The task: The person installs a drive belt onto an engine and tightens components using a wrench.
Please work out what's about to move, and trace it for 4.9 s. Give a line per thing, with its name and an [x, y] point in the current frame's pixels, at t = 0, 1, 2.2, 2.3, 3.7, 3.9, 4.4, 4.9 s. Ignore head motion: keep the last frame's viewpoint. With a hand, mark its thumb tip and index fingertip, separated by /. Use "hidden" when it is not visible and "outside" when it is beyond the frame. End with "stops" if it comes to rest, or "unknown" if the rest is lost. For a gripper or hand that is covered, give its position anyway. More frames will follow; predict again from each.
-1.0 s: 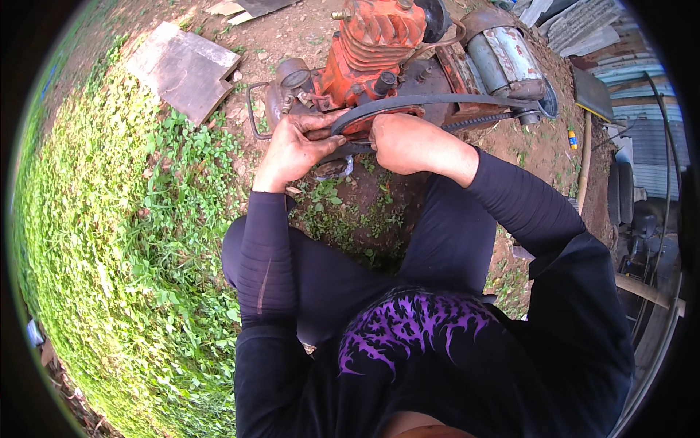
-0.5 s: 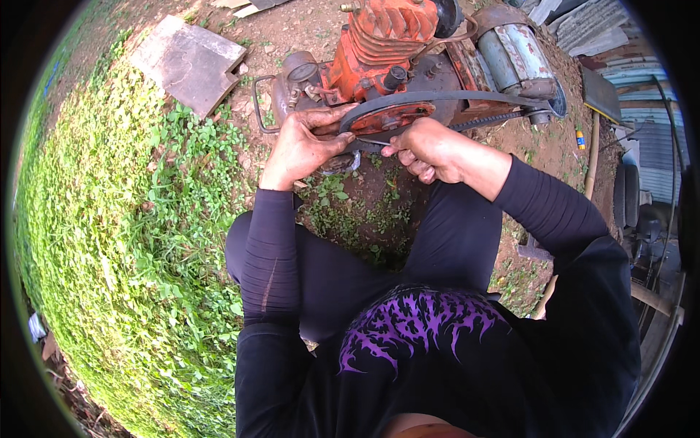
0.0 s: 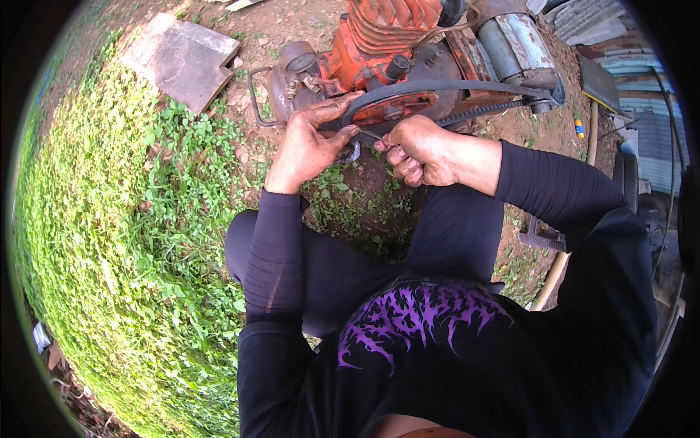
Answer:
silver metal wrench: [371, 135] [384, 128] [371, 142] [371, 142] [341, 136] [344, 139] [358, 137] [346, 131]
left hand: [355, 129]/[359, 100] [361, 131]/[358, 109] [353, 140]/[352, 112] [354, 140]/[353, 113] [344, 119]/[343, 86] [342, 120]/[341, 97] [346, 118]/[343, 98] [341, 121]/[336, 107]
right hand: [386, 145]/[383, 148] [394, 152]/[400, 162] [374, 141]/[376, 153] [374, 141]/[375, 153] [347, 142]/[330, 165] [356, 150]/[344, 178] [368, 165]/[361, 170] [345, 150]/[337, 163]

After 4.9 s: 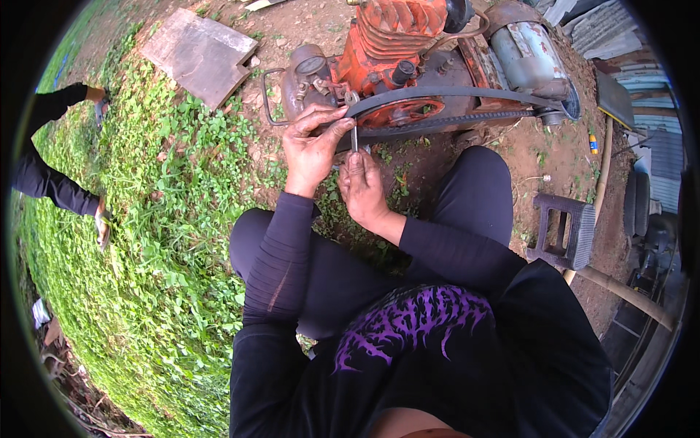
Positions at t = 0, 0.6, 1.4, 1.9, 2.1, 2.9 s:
silver metal wrench: [354, 136] [356, 149] [417, 162] [441, 117] [414, 129] hidden
left hand: [349, 126]/[345, 112] [347, 131]/[342, 117] [345, 136]/[338, 128] [366, 128]/[372, 129] [373, 125]/[380, 120] [375, 129]/[379, 121]
right hand: [353, 154]/[344, 167] [361, 170]/[357, 194] [445, 178]/[438, 176] [477, 141]/[479, 149] [446, 146]/[452, 151] [463, 124]/[463, 122]

